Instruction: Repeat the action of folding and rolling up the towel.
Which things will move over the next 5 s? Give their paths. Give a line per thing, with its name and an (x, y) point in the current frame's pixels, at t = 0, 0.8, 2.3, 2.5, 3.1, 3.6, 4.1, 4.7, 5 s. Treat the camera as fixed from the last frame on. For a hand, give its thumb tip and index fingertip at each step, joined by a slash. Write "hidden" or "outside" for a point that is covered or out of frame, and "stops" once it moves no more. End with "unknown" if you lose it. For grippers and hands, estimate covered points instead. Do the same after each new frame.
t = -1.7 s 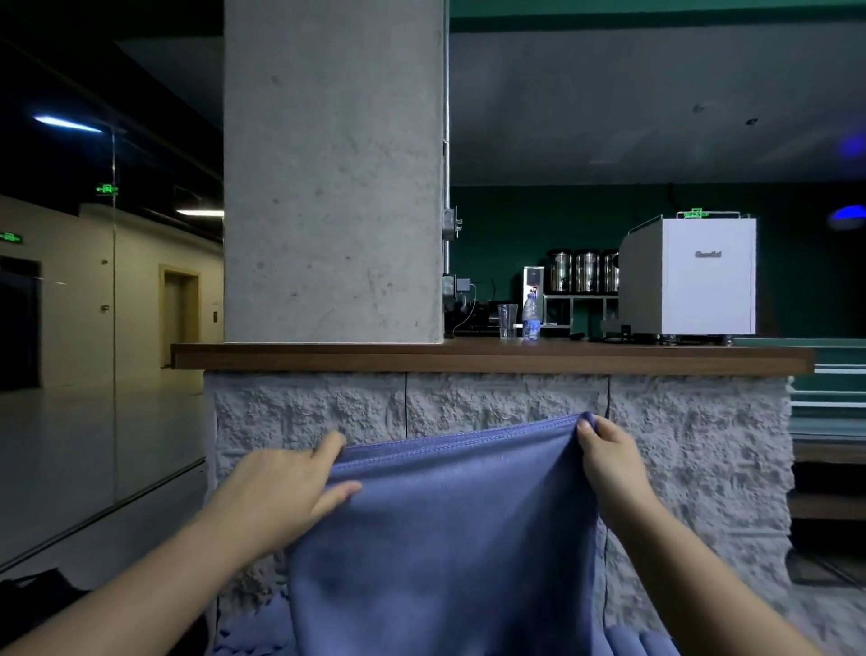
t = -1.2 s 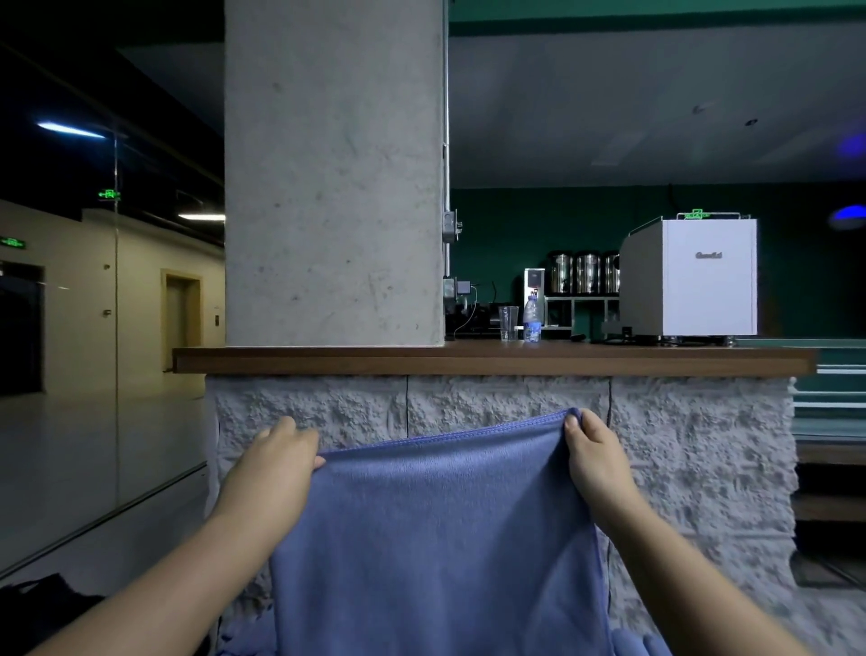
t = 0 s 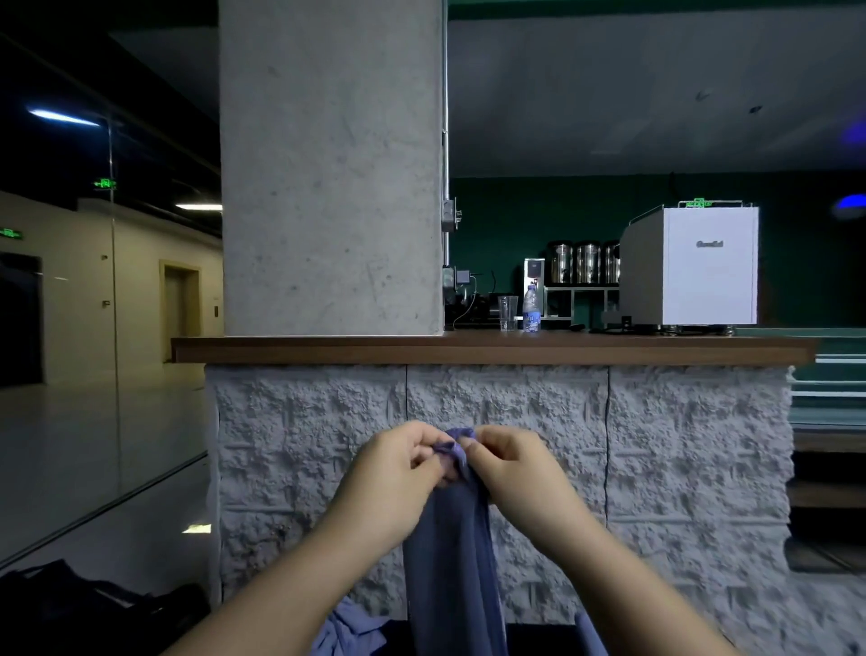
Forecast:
blue towel: (455, 555) (465, 565) outside outside outside outside outside outside outside
left hand: (445, 457)/(459, 452) (447, 471)/(442, 466) (417, 592)/(416, 595) (421, 580)/(423, 580) outside outside outside outside outside
right hand: (457, 437)/(462, 473) (458, 448)/(457, 479) (507, 584)/(509, 607) (503, 575)/(503, 584) outside outside outside outside outside

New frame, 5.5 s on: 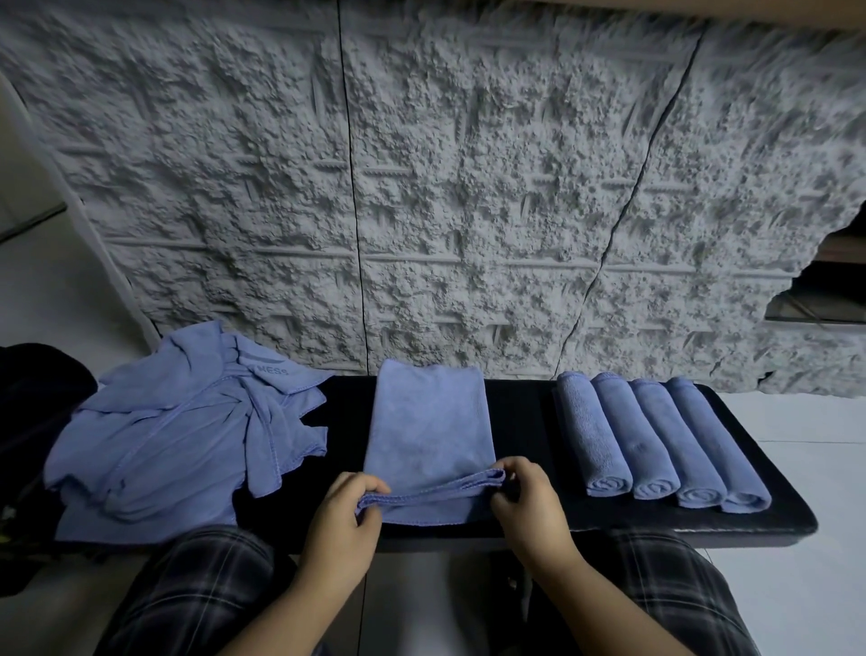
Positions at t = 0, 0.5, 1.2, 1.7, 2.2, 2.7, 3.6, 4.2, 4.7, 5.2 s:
blue towel: (430, 444) (437, 461) (438, 451) (435, 450) (435, 449) (436, 445) (432, 448) (432, 442) (428, 453) (427, 448)
left hand: (370, 506)/(390, 499) (402, 601)/(388, 550) (383, 567)/(392, 544) (384, 514)/(381, 520) (354, 539)/(388, 521) (392, 544)/(392, 510) (364, 531)/(396, 502) (387, 530)/(410, 490) (380, 498)/(386, 505) (408, 515)/(405, 491)
right hand: (500, 496)/(487, 479) (519, 528)/(508, 503) (463, 548)/(455, 543) (489, 511)/(487, 505) (489, 568)/(475, 541) (478, 531)/(467, 517) (483, 542)/(470, 513) (477, 514)/(463, 503) (465, 485)/(465, 485) (463, 512)/(452, 495)

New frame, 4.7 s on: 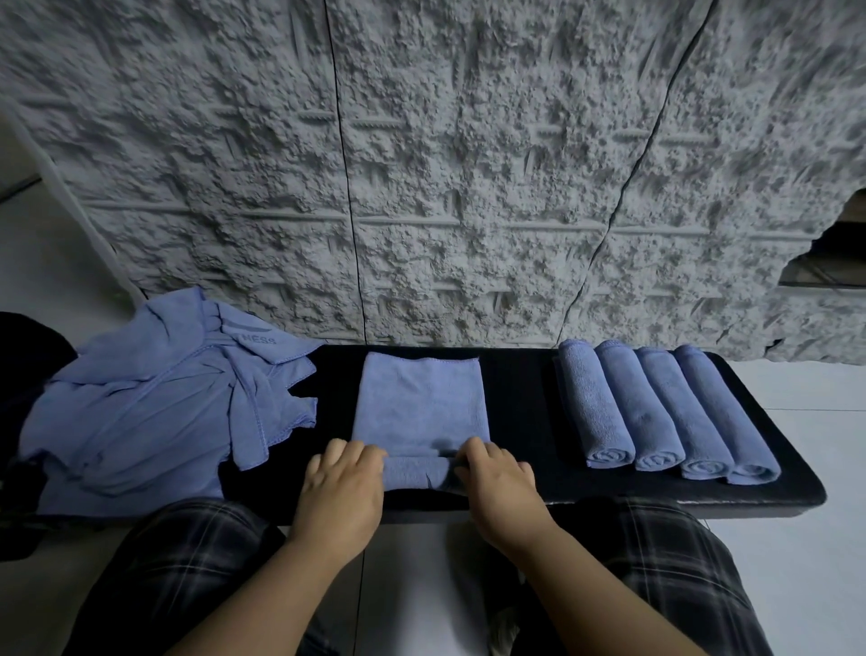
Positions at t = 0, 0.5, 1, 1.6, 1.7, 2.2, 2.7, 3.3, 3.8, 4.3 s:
blue towel: (421, 425) (420, 419) (421, 420) (416, 443) (417, 442) (416, 435) (416, 462) (421, 453) (422, 456) (411, 469)
left hand: (371, 471)/(378, 478) (400, 488)/(397, 463) (382, 488)/(399, 446) (374, 482)/(390, 465) (362, 507)/(396, 471) (391, 510)/(393, 455) (398, 459)/(388, 452) (402, 507)/(407, 463) (407, 463)/(406, 431) (415, 547)/(420, 463)
right hand: (460, 457)/(461, 457) (457, 485)/(447, 467) (462, 480)/(444, 451) (461, 471)/(455, 456) (467, 491)/(456, 469) (459, 501)/(453, 455) (449, 460)/(458, 464) (466, 472)/(455, 465) (440, 477)/(446, 435) (443, 467)/(446, 452)

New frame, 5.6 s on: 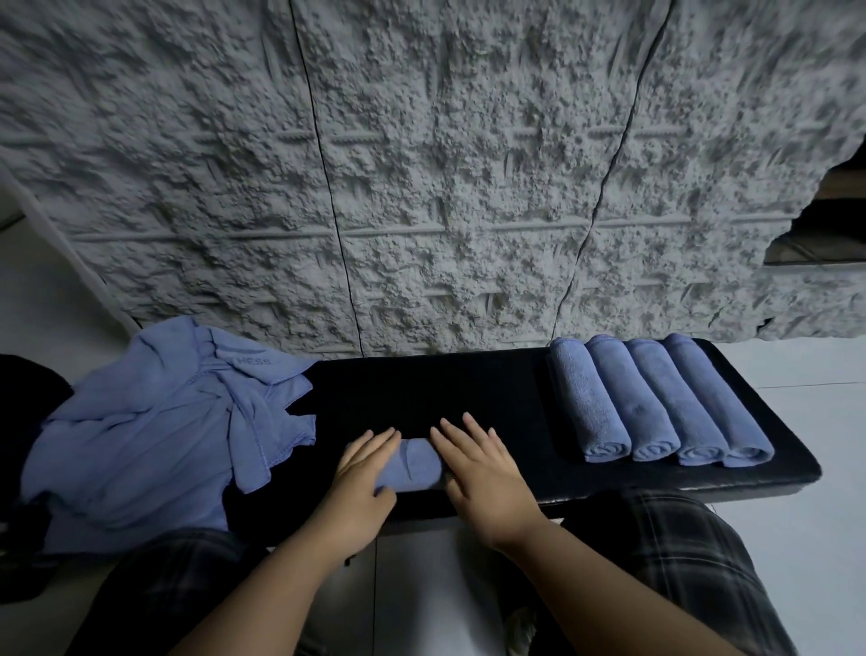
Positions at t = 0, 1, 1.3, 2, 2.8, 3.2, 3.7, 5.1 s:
blue towel: (414, 464) (523, 395) (537, 393) (534, 395) (559, 425) stops
blue towel: (135, 463) (135, 463) (135, 463) (135, 463) (138, 455) (143, 459) (163, 554) outside
left hand: (385, 478)/(397, 421) (422, 502)/(427, 456) (397, 502)/(397, 463) (328, 478)/(329, 441) (156, 467)/(135, 443) (200, 462)/(193, 468) (289, 496)/(283, 508) (291, 507)/(291, 564)
right hand: (446, 472)/(429, 421) (505, 446)/(503, 401) (537, 433)/(531, 390) (502, 424)/(509, 383) (490, 468)/(477, 455) (472, 485)/(456, 474) (393, 526)/(405, 445) (367, 559)/(398, 441)

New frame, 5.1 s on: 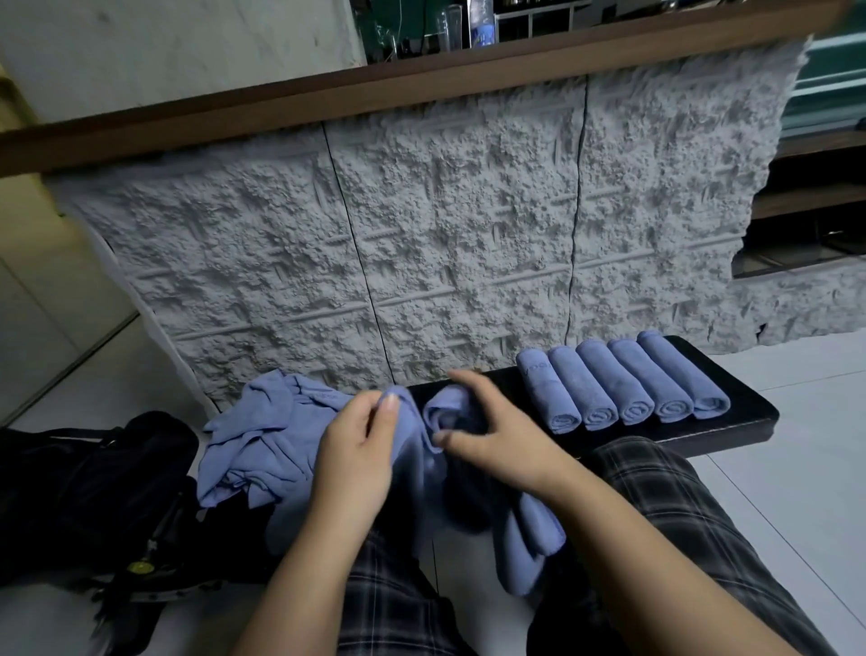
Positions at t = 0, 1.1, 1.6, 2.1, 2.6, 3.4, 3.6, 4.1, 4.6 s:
blue towel: (453, 473) (461, 476) (480, 493) (437, 456) (505, 493) (476, 497) (471, 494) (472, 500) (469, 504)
left hand: (393, 394)/(396, 424) (411, 379)/(409, 395) (447, 407)/(445, 398) (365, 385)/(355, 377) (453, 442)/(492, 413) (434, 408)/(438, 414) (443, 414)/(423, 427) (454, 405)/(446, 412) (455, 408)/(452, 407)
right hand: (432, 433)/(440, 377) (500, 376)/(499, 368) (447, 402)/(443, 396) (504, 369)/(529, 392) (474, 385)/(511, 400) (444, 384)/(454, 404) (446, 402)/(435, 407) (446, 389)/(429, 402) (455, 399)/(431, 417)

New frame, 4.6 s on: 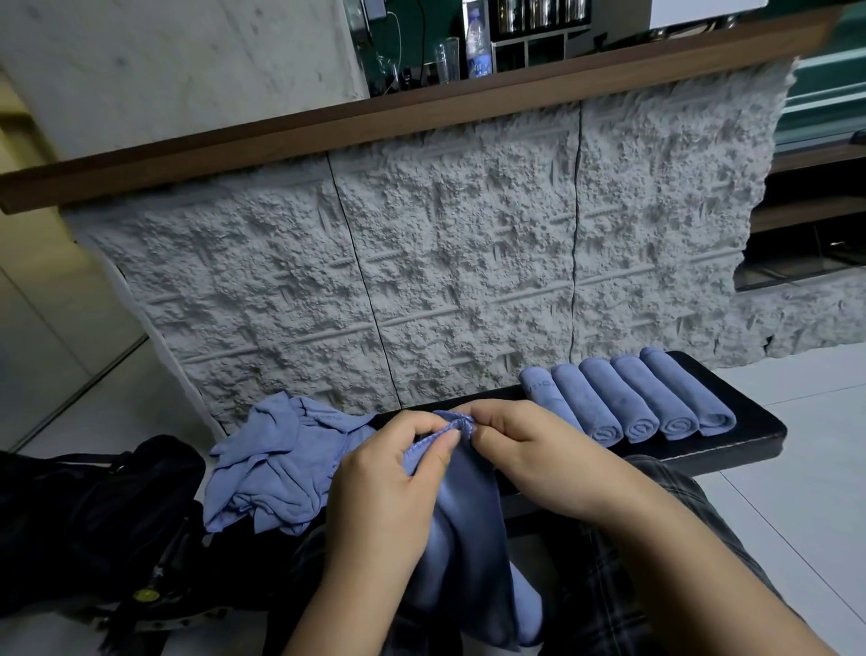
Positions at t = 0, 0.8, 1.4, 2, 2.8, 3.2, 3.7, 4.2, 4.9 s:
blue towel: (467, 530) (468, 466) (451, 426) (473, 455) (509, 480) (505, 476) (482, 498) (479, 500) (445, 408)
left hand: (455, 432)/(451, 431) (426, 404)/(407, 399) (331, 413)/(320, 371) (338, 389)/(329, 404) (463, 370)/(465, 341) (451, 344)/(466, 348) (472, 366)/(467, 372) (480, 365)/(447, 371) (388, 381)/(386, 377)
right hand: (454, 422)/(431, 441) (528, 313)/(516, 338) (584, 299)/(577, 329) (605, 316)/(598, 344) (522, 318)/(506, 345) (481, 343)/(472, 370) (473, 369)/(457, 391) (458, 388)/(440, 391) (513, 325)/(530, 348)

